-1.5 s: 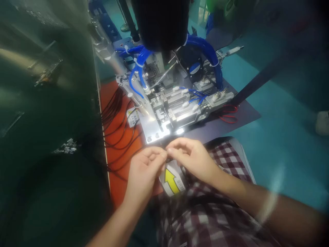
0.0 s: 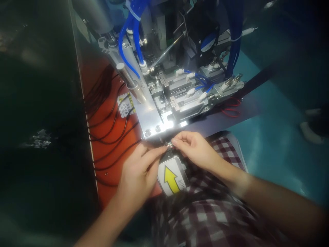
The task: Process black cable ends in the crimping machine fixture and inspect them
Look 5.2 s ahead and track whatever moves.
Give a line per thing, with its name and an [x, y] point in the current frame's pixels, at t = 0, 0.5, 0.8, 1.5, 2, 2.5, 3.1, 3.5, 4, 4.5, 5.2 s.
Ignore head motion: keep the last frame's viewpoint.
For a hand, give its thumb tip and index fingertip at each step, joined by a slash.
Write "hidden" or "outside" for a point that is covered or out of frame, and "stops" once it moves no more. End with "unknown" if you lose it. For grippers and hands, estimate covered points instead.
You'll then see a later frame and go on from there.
right hand: [171, 141]/[174, 149] [172, 150]/[172, 154] [174, 147]/[176, 151] [173, 146]/[176, 149] [176, 146]/[177, 147] [177, 145]/[177, 146] [177, 146]/[176, 147] [180, 148]/[178, 148] [177, 143]/[176, 146] stops

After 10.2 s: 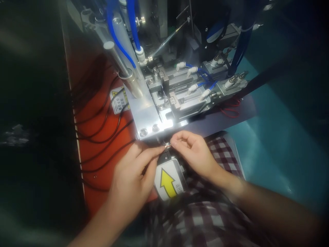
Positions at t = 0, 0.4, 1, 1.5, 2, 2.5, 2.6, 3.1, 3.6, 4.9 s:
right hand: [171, 141]/[172, 146] [171, 142]/[173, 147] [172, 144]/[175, 152] [167, 144]/[165, 143] [172, 146]/[170, 149] [170, 145]/[165, 142] [172, 143]/[168, 145] [172, 141]/[173, 149] stops

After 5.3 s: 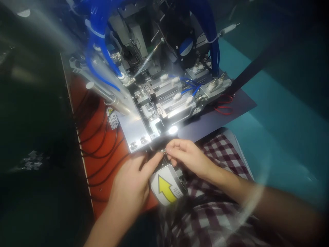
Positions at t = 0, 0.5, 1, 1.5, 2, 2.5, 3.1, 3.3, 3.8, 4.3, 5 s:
black cable with stripped end: [163, 153] [163, 153] [163, 153] [161, 154] [160, 155] [163, 152] [163, 152] [163, 153] [158, 153] [149, 161] [148, 162]
left hand: [146, 167]/[159, 153] [145, 168]/[160, 153] [147, 167]/[159, 155] [144, 168]/[157, 157] [144, 168]/[157, 159] [146, 168]/[159, 155] [148, 167]/[160, 153] [148, 168]/[161, 154] [146, 167]/[155, 155] [136, 172]/[145, 165] [129, 178]/[146, 163]
right hand: [165, 149]/[169, 156] [169, 149]/[168, 153] [166, 149]/[169, 156] [164, 146]/[168, 155] [163, 147]/[168, 155] [168, 143]/[168, 153] [164, 148]/[168, 156] [164, 148]/[167, 156] [172, 140]/[169, 150] [164, 148]/[168, 156] [163, 149]/[167, 156]

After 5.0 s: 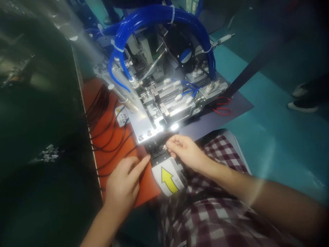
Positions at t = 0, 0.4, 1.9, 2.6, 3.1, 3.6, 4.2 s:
black cable with stripped end: [152, 155] [150, 157] [148, 160] [144, 162] stops
left hand: [134, 168]/[150, 155] [135, 170]/[145, 160] [130, 173]/[144, 162] [129, 175]/[139, 165] [124, 177]/[138, 167] stops
right hand: [165, 143]/[169, 149] [177, 152]/[166, 148] [178, 157]/[164, 151] [178, 154]/[164, 150] [174, 146]/[168, 144] [168, 142]/[176, 152] [186, 157]/[183, 156]

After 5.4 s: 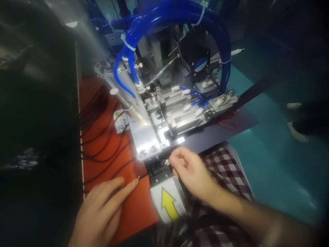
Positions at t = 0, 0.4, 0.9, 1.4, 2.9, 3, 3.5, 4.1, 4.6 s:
black cable with stripped end: [142, 176] [142, 177] [134, 157] [134, 158] [164, 243] [166, 231] [172, 201] [162, 237] [162, 210]
left hand: [116, 199]/[133, 184] [116, 198]/[134, 186] [111, 167]/[129, 159] [114, 169]/[131, 160] outside outside/[168, 246] [174, 211]/[175, 207] outside/[165, 237] [167, 217]/[163, 213]
right hand: [169, 158]/[173, 165] [205, 164]/[203, 165] [210, 206]/[208, 204] [206, 234]/[209, 233] outside/[171, 227] outside/[174, 223] [178, 205]/[180, 208] [163, 226]/[161, 232] [174, 184]/[164, 187]

